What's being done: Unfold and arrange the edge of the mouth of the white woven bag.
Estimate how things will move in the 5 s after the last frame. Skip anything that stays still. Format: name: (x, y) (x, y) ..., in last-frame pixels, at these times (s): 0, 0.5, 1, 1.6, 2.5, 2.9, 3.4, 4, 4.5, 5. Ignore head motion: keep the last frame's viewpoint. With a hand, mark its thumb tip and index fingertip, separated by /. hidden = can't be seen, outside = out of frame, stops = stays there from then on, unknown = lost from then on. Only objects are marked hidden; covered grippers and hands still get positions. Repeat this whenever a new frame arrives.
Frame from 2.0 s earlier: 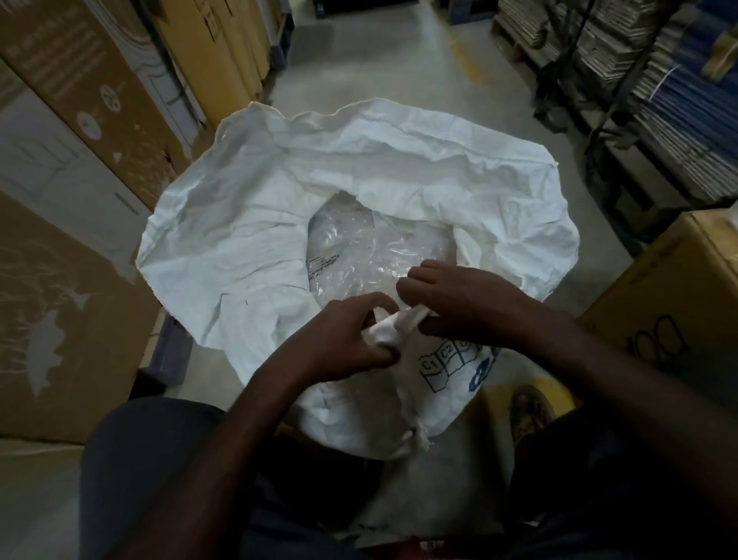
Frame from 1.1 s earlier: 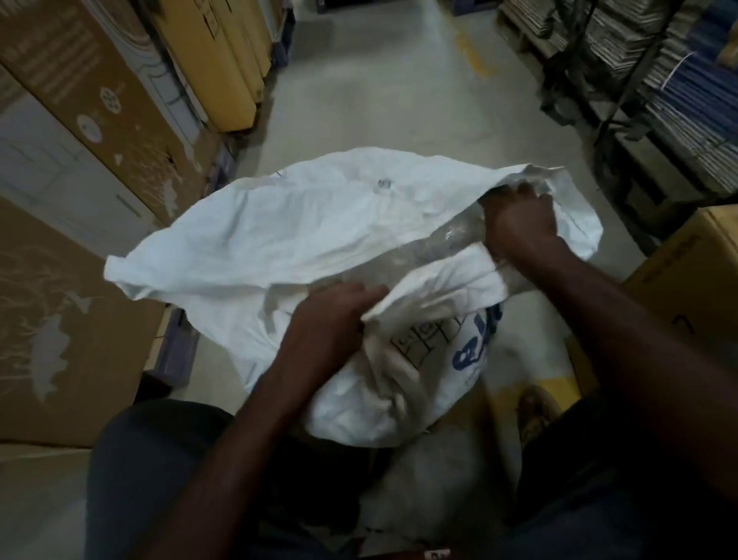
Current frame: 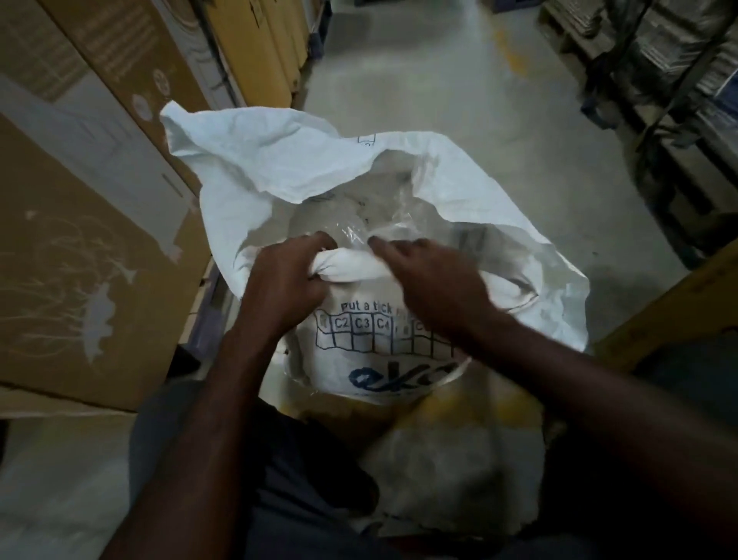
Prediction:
white woven bag: (369, 260) (371, 263) (371, 263) (361, 262) (346, 262) (354, 262) (358, 260) (376, 254) (373, 246) (374, 255)
left hand: (325, 278)/(336, 254) (318, 286)/(347, 260) (348, 294)/(358, 250) (348, 303)/(338, 297) (348, 322)/(358, 303) (393, 354)/(389, 306) (383, 339)/(400, 323) (377, 354)/(396, 333) stops
right hand: (406, 268)/(375, 235) (405, 288)/(370, 247) (401, 269)/(377, 239) (387, 328)/(358, 297) (402, 361)/(365, 295) (413, 311)/(391, 298) (437, 248)/(415, 215) (505, 207)/(526, 208) (377, 209)/(350, 183) (410, 178)/(417, 182)

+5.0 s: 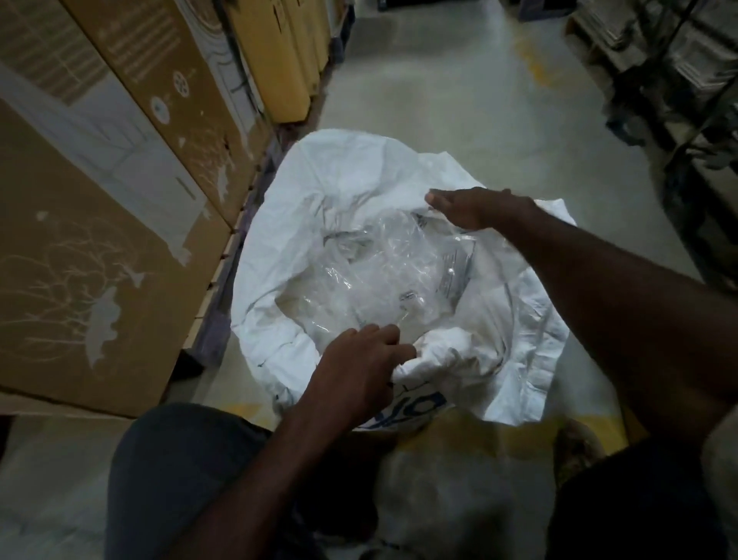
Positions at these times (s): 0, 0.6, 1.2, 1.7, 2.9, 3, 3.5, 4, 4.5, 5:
white woven bag: (386, 277) (400, 266) (411, 268) (408, 268) (405, 264) (405, 264) (397, 267) (395, 270) (398, 268) (393, 272)
left hand: (379, 386)/(405, 364) (380, 369)/(396, 353) (388, 350)/(402, 328) (411, 335)/(427, 292) (450, 388)/(440, 337) (426, 381)/(416, 338) (401, 365)/(413, 330) (387, 369)/(404, 340) (432, 381)/(420, 353) (425, 372)/(415, 355)
right hand: (429, 198)/(435, 200) (450, 373)/(435, 333) (500, 279)/(495, 253) (479, 312)/(463, 280) (470, 331)/(458, 325) (472, 328)/(458, 323) (451, 337)/(430, 327) (459, 345)/(431, 335) (452, 348)/(423, 324) (493, 302)/(481, 277)

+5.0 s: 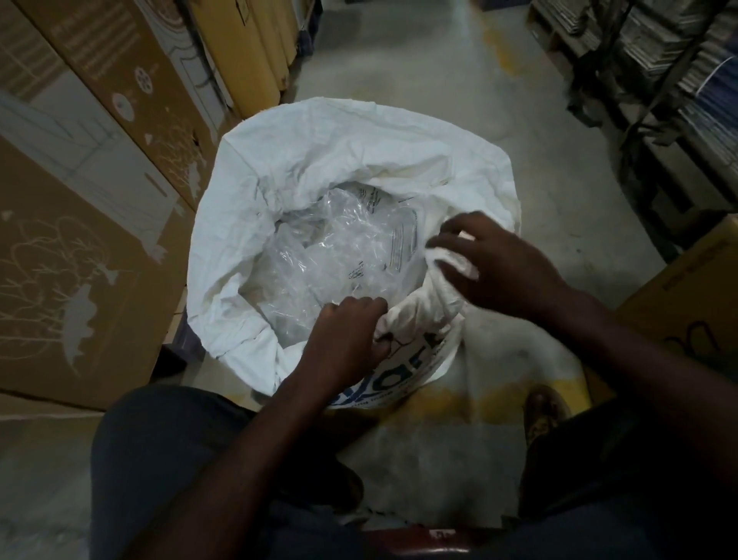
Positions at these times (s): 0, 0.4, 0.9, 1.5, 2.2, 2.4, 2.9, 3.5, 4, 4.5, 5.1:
white woven bag: (352, 245) (352, 248) (335, 258) (434, 209) (435, 202) (433, 199) (446, 195) (440, 190) (419, 192) (421, 194) (410, 200)
left hand: (389, 337)/(379, 323) (402, 348)/(414, 315) (405, 359)/(418, 350) (339, 276)/(348, 259) (330, 241)/(337, 234) (329, 241)/(338, 233) (342, 241)/(344, 233) (376, 246)/(377, 174) (375, 236)/(393, 201) (415, 272)/(408, 212) (357, 261)/(375, 237)
right hand: (441, 266)/(430, 244) (436, 211)/(408, 202) (386, 177)/(356, 176) (591, 158)/(585, 142) (545, 190)/(538, 150) (511, 179)/(502, 140) (393, 291)/(400, 249) (434, 227)/(416, 203) (402, 259)/(395, 213) (433, 229)/(412, 222) (422, 267)/(407, 228)

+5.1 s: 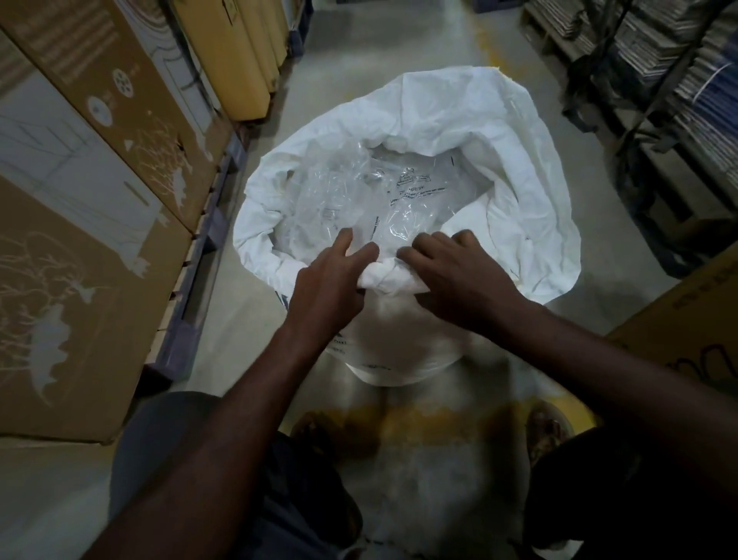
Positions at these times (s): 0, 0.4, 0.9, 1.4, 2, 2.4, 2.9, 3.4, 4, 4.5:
white woven bag: (409, 219) (403, 217) (399, 221) (398, 225) (380, 224) (371, 225) (368, 229) (371, 267) (373, 257) (374, 261)
left hand: (352, 285)/(372, 259) (392, 281)/(382, 238) (363, 293)/(376, 272) (365, 312)/(374, 288) (330, 297)/(343, 279) (414, 319)/(409, 248) (390, 288)/(410, 263) (325, 289)/(333, 278) (329, 317)/(339, 256) (325, 277)/(349, 255)
right hand: (423, 292)/(407, 250) (426, 254)/(409, 255) (403, 339)/(404, 307) (400, 295)/(382, 290) (480, 263)/(457, 233) (462, 282)/(433, 253) (489, 286)/(469, 238) (406, 350)/(421, 323) (393, 272)/(392, 241) (396, 315)/(381, 304)

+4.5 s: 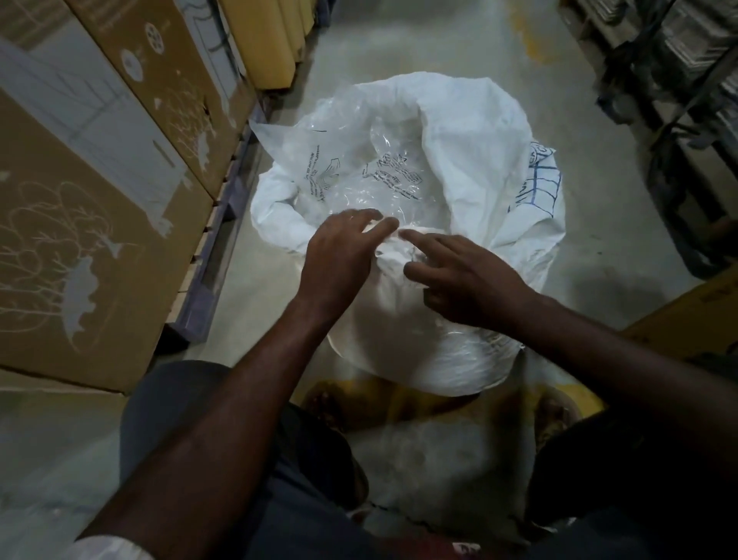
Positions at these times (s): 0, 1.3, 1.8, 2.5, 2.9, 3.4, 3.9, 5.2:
white woven bag: (413, 229) (410, 235) (414, 233) (410, 233) (412, 237) (410, 237) (410, 244) (443, 242)
left hand: (363, 242)/(387, 222) (394, 305)/(400, 225) (381, 259)/(384, 240) (385, 282)/(386, 263) (400, 306)/(403, 254) (384, 291)/(383, 281) (458, 296)/(451, 238) (427, 258)/(454, 238)
right hand: (430, 285)/(417, 273) (428, 306)/(424, 241) (442, 266)/(421, 250) (453, 273)/(425, 237) (438, 275)/(420, 267) (477, 276)/(443, 233) (492, 265)/(491, 245) (600, 225)/(613, 218)

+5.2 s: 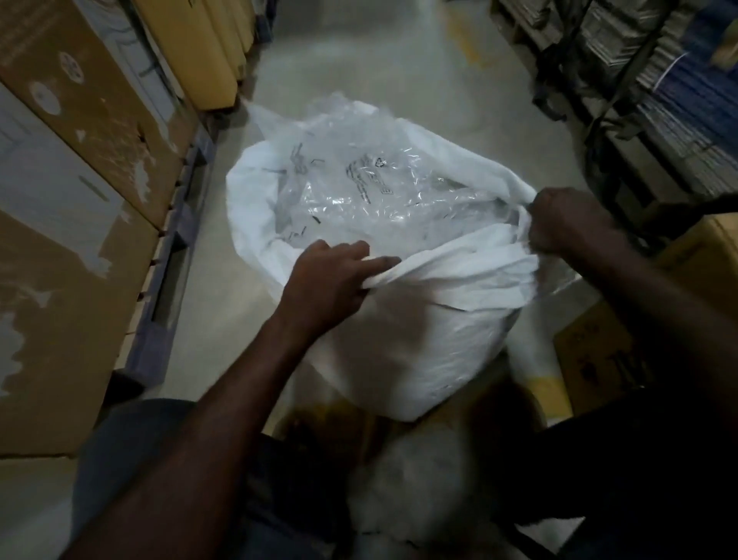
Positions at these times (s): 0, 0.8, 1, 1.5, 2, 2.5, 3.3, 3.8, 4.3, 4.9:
white woven bag: (386, 260) (429, 249) (427, 245) (426, 240) (418, 240) (426, 246) (423, 248) (409, 261) (416, 281) (412, 275)
left hand: (370, 280)/(394, 256) (369, 271)/(381, 227) (397, 264)/(398, 216) (376, 246)/(394, 205) (404, 248)/(398, 219) (394, 268)/(398, 250) (415, 285)/(411, 268) (326, 287)/(324, 283) (380, 306)/(399, 271) (364, 286)/(372, 238)
right hand: (534, 229)/(546, 220) (449, 244)/(430, 222) (443, 233)/(420, 220) (468, 229)/(444, 207) (445, 277)/(431, 215) (471, 256)/(470, 238) (481, 288)/(454, 228) (478, 276)/(462, 252) (420, 291)/(391, 264) (481, 242)/(449, 216)

